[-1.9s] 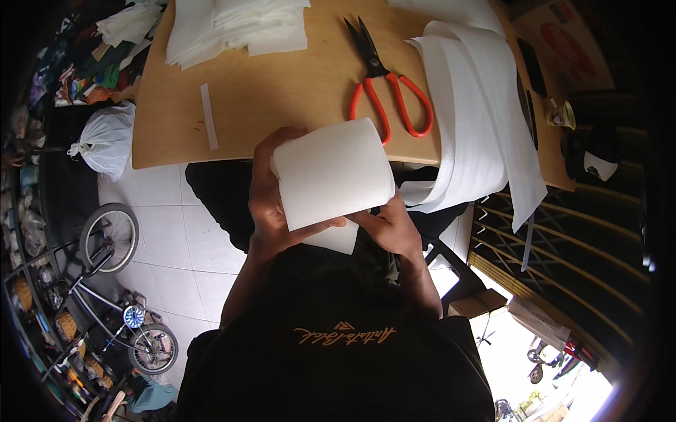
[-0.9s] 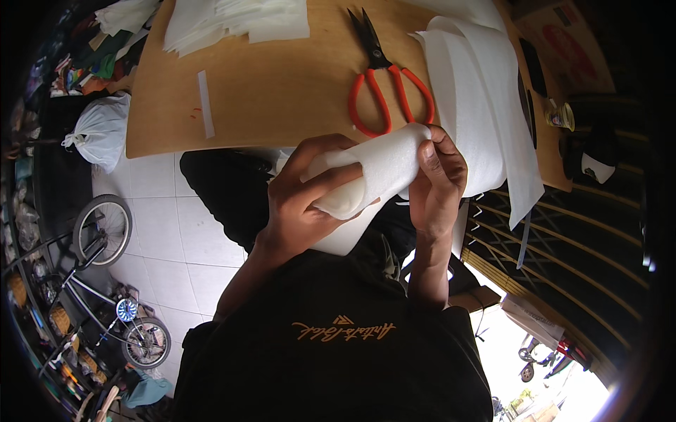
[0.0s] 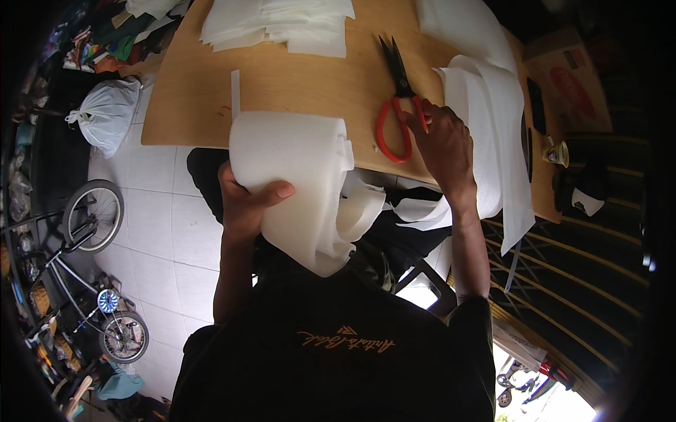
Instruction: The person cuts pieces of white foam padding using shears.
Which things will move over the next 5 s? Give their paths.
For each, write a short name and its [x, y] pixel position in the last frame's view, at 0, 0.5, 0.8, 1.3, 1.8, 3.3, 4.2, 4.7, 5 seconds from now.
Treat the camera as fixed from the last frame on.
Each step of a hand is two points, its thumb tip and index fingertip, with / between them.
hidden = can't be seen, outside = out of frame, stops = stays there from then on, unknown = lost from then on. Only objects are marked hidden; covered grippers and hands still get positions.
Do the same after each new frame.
orange-handled shears: [405, 98] [411, 98] [462, 140] [444, 244] [441, 242] [426, 257] [425, 259] [422, 265] [455, 230]
folded bundle of white foam strips: [299, 185] [299, 184] [300, 183] [316, 182] [332, 199] [320, 215] [342, 239] [342, 249] [336, 243]
left hand: [291, 183]/[281, 163] [288, 184]/[282, 157] [291, 183]/[286, 152] [305, 189]/[296, 149] [323, 221]/[316, 168] [305, 237]/[303, 175] [319, 265]/[338, 209] [319, 265]/[339, 223] [318, 265]/[337, 216]
right hand: [407, 120]/[425, 112] [412, 127]/[425, 122] [456, 183]/[441, 153] [487, 258]/[417, 273] [451, 244]/[426, 268] [434, 302]/[427, 286] [469, 300]/[420, 294] [427, 300]/[431, 298] [447, 279]/[434, 273]

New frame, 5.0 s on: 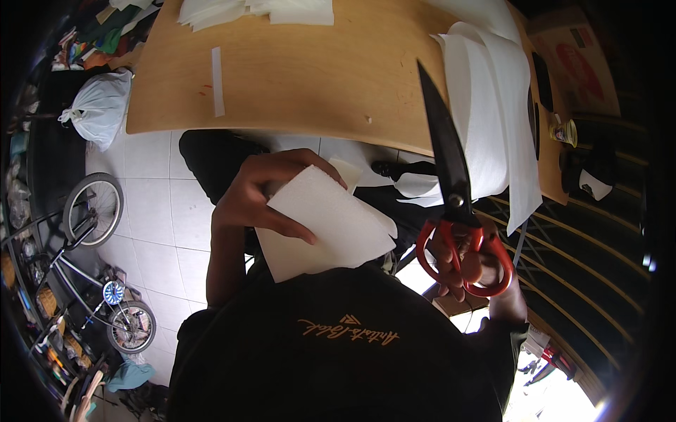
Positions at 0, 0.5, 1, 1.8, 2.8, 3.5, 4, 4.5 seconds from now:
orange-handled shears: [457, 209] [410, 73] [405, 67] [402, 61] stops
folded bundle of white foam strips: [327, 224] [309, 171] [303, 163] [286, 179] [194, 207] [168, 233] [175, 223] [148, 317]
short white foam strip: hidden hidden hidden [354, 184] outside outside outside outside
left hand: [309, 248]/[328, 194] [309, 182]/[294, 130] [304, 158]/[290, 114] [273, 150]/[277, 132] [169, 189]/[155, 183] [140, 232]/[134, 221] [142, 219]/[138, 208] [101, 353]/[95, 352]
right hand: [449, 263]/[436, 255] [407, 95]/[422, 101] [401, 87]/[424, 89] [337, 183]/[352, 171] unknown

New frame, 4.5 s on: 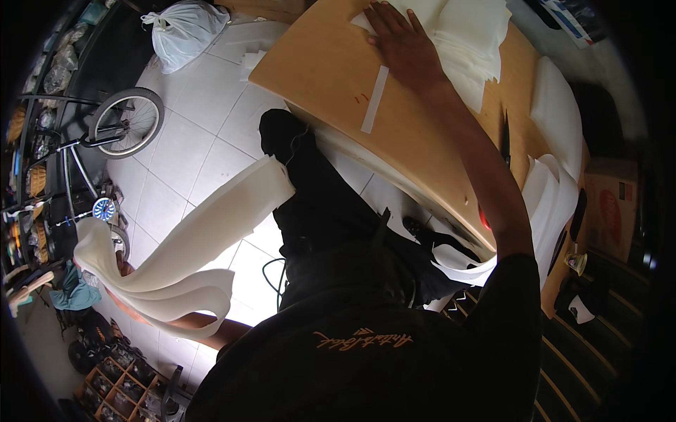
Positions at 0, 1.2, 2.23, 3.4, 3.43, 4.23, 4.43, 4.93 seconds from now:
folded bundle of white foam strips: [158, 269] [405, 186] [428, 220] [520, 308] [525, 309] [529, 317] [550, 321] [548, 297]
white foam strip with ragged end: hidden hidden [509, 185] [338, 103] [333, 102] [285, 176] [325, 202] [274, 173]
left hand: [87, 283]/[78, 275] [448, 247]/[472, 181] [485, 260]/[491, 187] [318, 48]/[274, 17] [312, 46]/[272, 17] [278, 155]/[276, 132] [302, 184]/[303, 163] [262, 155]/[250, 133]
right hand: [373, 36]/[374, 9] [486, 277]/[540, 194] [462, 260]/[501, 231] [563, 314]/[569, 286] [565, 312]/[570, 287] [538, 292]/[554, 270] [532, 280]/[549, 258] [541, 266]/[555, 248]

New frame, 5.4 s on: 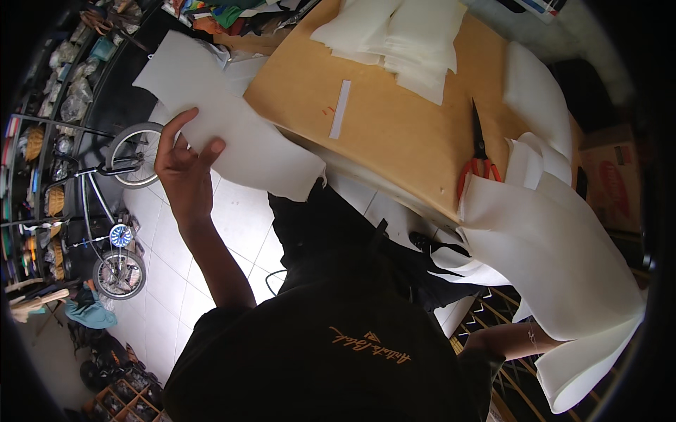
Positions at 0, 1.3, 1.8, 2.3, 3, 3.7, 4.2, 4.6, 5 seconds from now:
folded bundle of white foam strips: [560, 269] [575, 184] [502, 87] [490, 100] stops
short white foam strip: [354, 19] [354, 19] [354, 19] [354, 19] [354, 19] [344, 3] outside [228, 25] [274, 86]
white foam strip with ragged end: [227, 127] [350, 61] [249, 123] [265, 135] [288, 134] [294, 134] [299, 116] [311, 130] [307, 153]
left hand: [226, 143]/[197, 107] [333, 50]/[329, 24] [249, 147]/[229, 113] [270, 158]/[253, 124] [287, 148]/[274, 115] [284, 137]/[277, 107] [283, 89]/[259, 65] [273, 86]/[253, 82] [281, 88]/[277, 80]
right hand: [550, 245]/[560, 228] [597, 128]/[591, 119] [518, 31]/[518, 32] [489, 25]/[517, 23] [338, 44]/[350, 30] [333, 15]/[342, 14] outside [312, 76]/[289, 63] [313, 155]/[294, 144]

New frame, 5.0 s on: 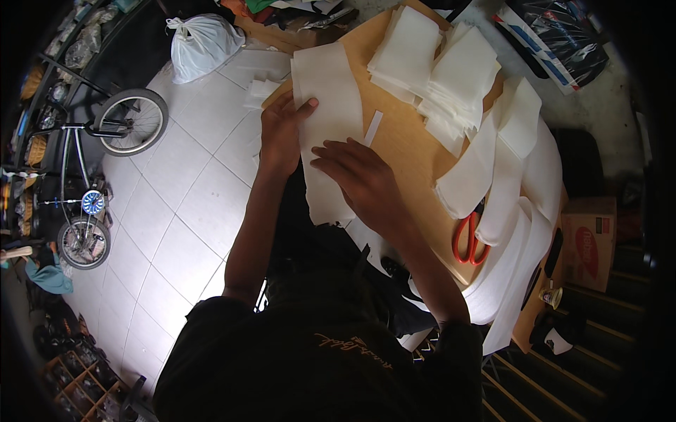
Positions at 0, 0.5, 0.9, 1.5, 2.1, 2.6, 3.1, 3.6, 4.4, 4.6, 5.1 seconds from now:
orange-handled shears: [475, 216] [475, 216] [475, 216] [475, 216] [475, 216] [475, 216] [475, 216] [475, 216] [494, 227] [494, 225] [469, 258]
short white foam strip: [330, 105] [459, 138] [458, 180] [451, 211] [453, 204] [406, 172] [393, 166] [382, 151] [395, 177] [233, 192] [335, 215]
white foam strip with ragged end: [325, 174] [414, 178] [426, 219] [421, 236] [424, 221] [382, 184] [381, 201] [372, 194] [401, 202] [176, 199] [360, 167]
left hand: [315, 100]/[308, 89] [397, 189]/[398, 162] [423, 188]/[418, 179] [420, 172]/[423, 170] [430, 179]/[426, 148] [375, 87]/[356, 56] [372, 158]/[366, 133] [368, 208]/[358, 187] [339, 216]/[351, 185] [186, 288]/[184, 225] [360, 197]/[359, 170]
right hand: [333, 180]/[319, 165] [466, 154]/[451, 141] [470, 186]/[468, 172] [475, 198]/[476, 189] [463, 191]/[475, 184] [396, 217]/[393, 200] [398, 166]/[399, 157] [390, 158]/[400, 149] [468, 245]/[478, 241] [465, 240]/[473, 239] [446, 284]/[453, 275]

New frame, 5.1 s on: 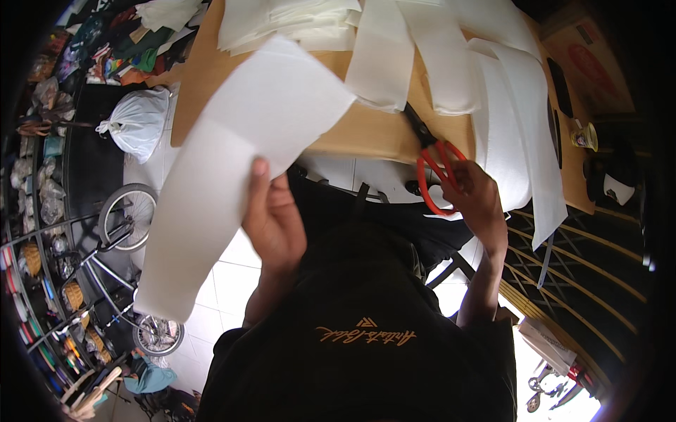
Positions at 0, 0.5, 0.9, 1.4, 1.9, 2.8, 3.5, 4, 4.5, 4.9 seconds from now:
orange-handled shears: [430, 145] [447, 230] [410, 241] [399, 238] [400, 233] [400, 233] [397, 227] [394, 227] [398, 220] [395, 220]
short white foam strip: [195, 211] [292, 144] [307, 142] [312, 145] [316, 149] [319, 152] [319, 149] [321, 148] [330, 155] [330, 156]
white foam strip with ragged end: [232, 142] [323, 116] [343, 121] [350, 123] [354, 128] [357, 132] [353, 138] [353, 135] [362, 149] [347, 150]
left hand: [248, 168]/[240, 143] [328, 146]/[309, 126] [348, 151]/[326, 128] [358, 153]/[332, 126] [365, 158]/[347, 139] [364, 162]/[350, 141] [365, 157]/[350, 142] [365, 160]/[352, 146] [381, 174]/[379, 169] [379, 170]/[374, 161]
right hand: [447, 184]/[452, 169] [441, 287]/[429, 255] [394, 303]/[397, 249] [376, 302]/[390, 232] [379, 293]/[390, 221] [377, 270]/[395, 247] [372, 294]/[392, 247] [364, 264]/[393, 250] [375, 283]/[392, 245] [364, 253]/[386, 240]

